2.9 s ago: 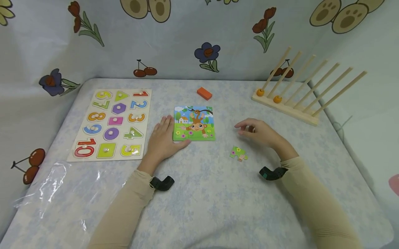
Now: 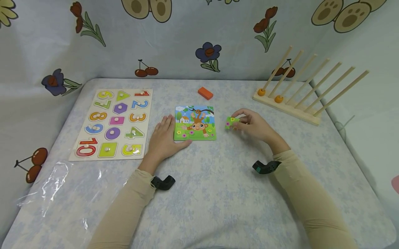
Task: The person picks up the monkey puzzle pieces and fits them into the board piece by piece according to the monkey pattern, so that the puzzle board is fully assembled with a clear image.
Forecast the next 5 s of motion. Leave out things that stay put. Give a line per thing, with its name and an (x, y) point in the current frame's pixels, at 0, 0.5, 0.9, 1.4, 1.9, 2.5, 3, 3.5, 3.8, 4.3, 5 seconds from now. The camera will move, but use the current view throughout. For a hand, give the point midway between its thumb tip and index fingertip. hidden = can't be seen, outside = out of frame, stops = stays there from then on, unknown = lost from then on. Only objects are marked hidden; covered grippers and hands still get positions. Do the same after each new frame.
green flower-patterned puzzle piece: (232, 123) (232, 122) (232, 120) (230, 120) (223, 119) (219, 116) (215, 116) (212, 115) (211, 115) (208, 116) (197, 119)
right hand: (235, 120) (236, 120) (235, 117) (232, 116) (225, 116) (223, 112) (220, 112) (215, 113) (212, 112) (210, 113) (202, 118)

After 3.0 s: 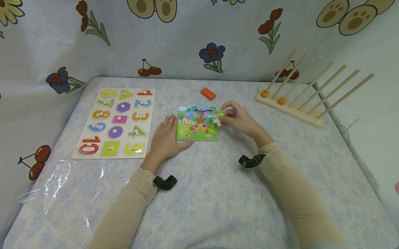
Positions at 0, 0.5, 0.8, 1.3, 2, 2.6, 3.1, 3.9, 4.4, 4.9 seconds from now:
green flower-patterned puzzle piece: (218, 117) (215, 115) (214, 115) (211, 116) (200, 119) (187, 127) (183, 129) stops
right hand: (223, 112) (218, 113) (215, 113) (213, 113) (205, 118) (190, 122) (185, 126) (184, 129) stops

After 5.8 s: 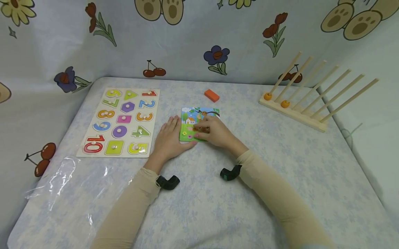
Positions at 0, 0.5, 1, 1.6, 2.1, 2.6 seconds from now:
right hand: (196, 132) (210, 128) (217, 129) (217, 130) (217, 130) (219, 123)

